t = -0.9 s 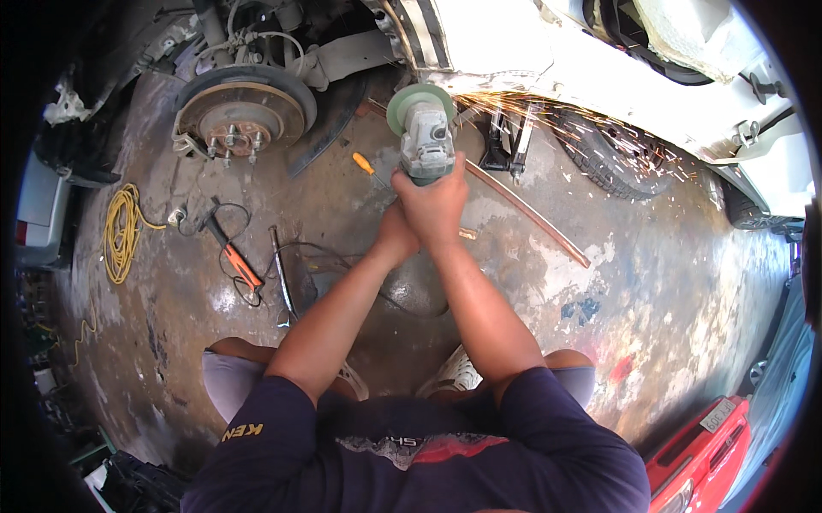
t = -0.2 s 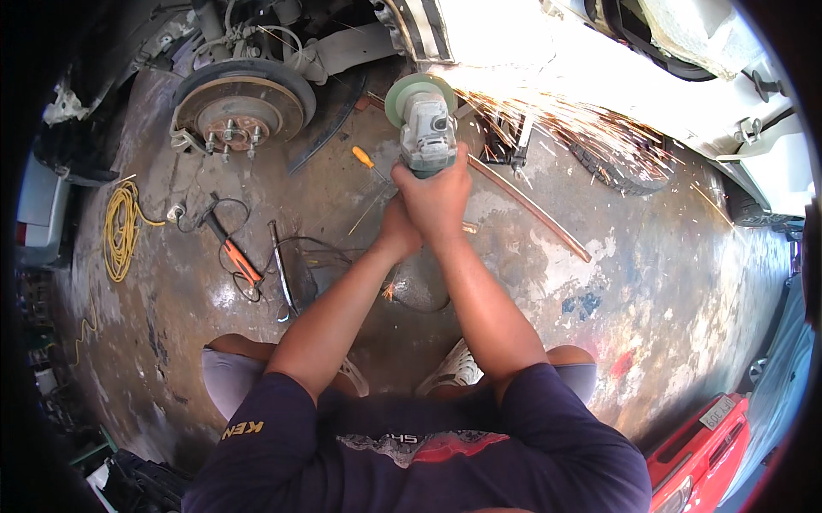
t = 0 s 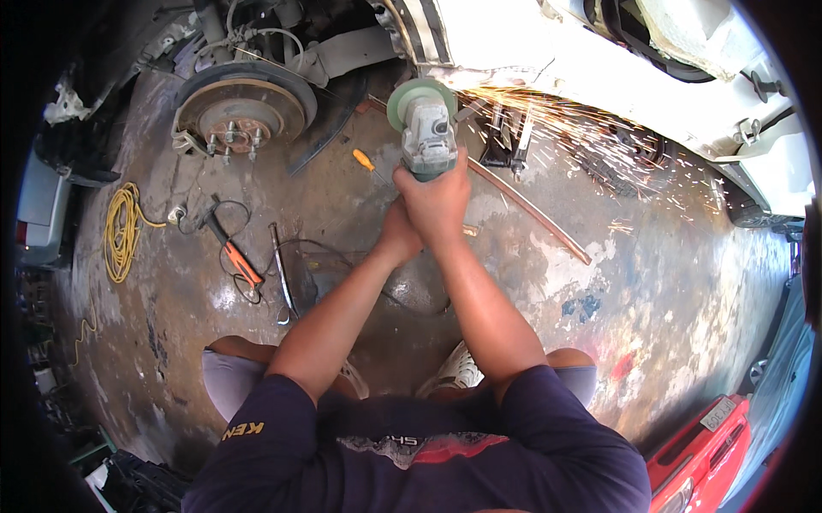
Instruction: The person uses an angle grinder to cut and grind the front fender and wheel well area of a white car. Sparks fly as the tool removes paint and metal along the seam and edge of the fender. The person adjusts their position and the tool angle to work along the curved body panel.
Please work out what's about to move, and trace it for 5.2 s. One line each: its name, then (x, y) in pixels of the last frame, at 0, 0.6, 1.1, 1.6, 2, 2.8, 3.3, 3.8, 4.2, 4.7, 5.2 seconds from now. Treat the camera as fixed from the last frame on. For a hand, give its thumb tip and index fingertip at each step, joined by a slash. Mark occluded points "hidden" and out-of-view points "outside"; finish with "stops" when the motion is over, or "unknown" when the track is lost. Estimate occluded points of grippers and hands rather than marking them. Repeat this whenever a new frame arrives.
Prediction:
left hand: (441, 215)/(427, 191) (444, 213)/(430, 190) (445, 213)/(430, 189) (446, 212)/(432, 190) (449, 214)/(435, 191) (449, 212)/(435, 189) (452, 211)/(439, 188) (450, 210)/(439, 184) (447, 209)/(437, 179) stops

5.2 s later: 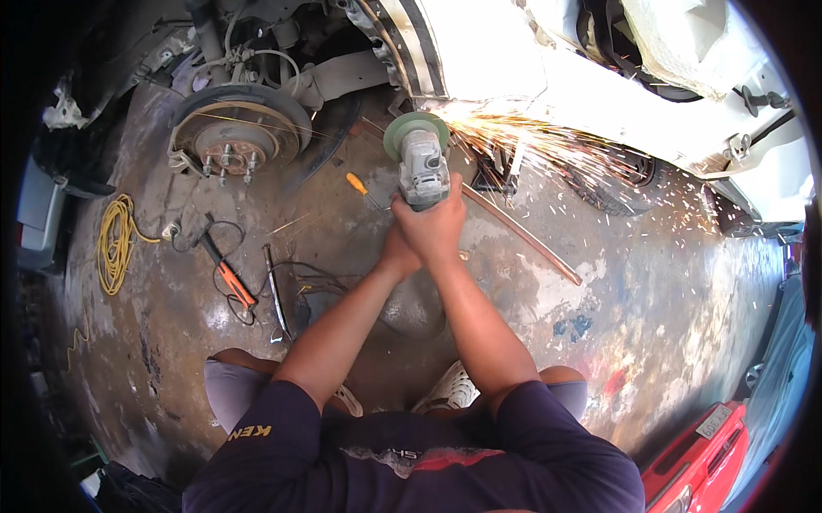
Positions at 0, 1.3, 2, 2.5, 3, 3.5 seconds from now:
angle grinder with green disc: (423, 169) (417, 167) (412, 164) (396, 189) (384, 176) (346, 233)
left hand: (440, 233)/(428, 201) (438, 230)/(427, 200) (435, 230)/(424, 201) (408, 253)/(398, 235) (391, 250)/(378, 228) (329, 315)/(320, 291)
right hand: (396, 193)/(433, 181) (396, 195)/(429, 179) (391, 195)/(426, 177) (377, 216)/(412, 200) (363, 204)/(396, 189) (340, 221)/(337, 211)

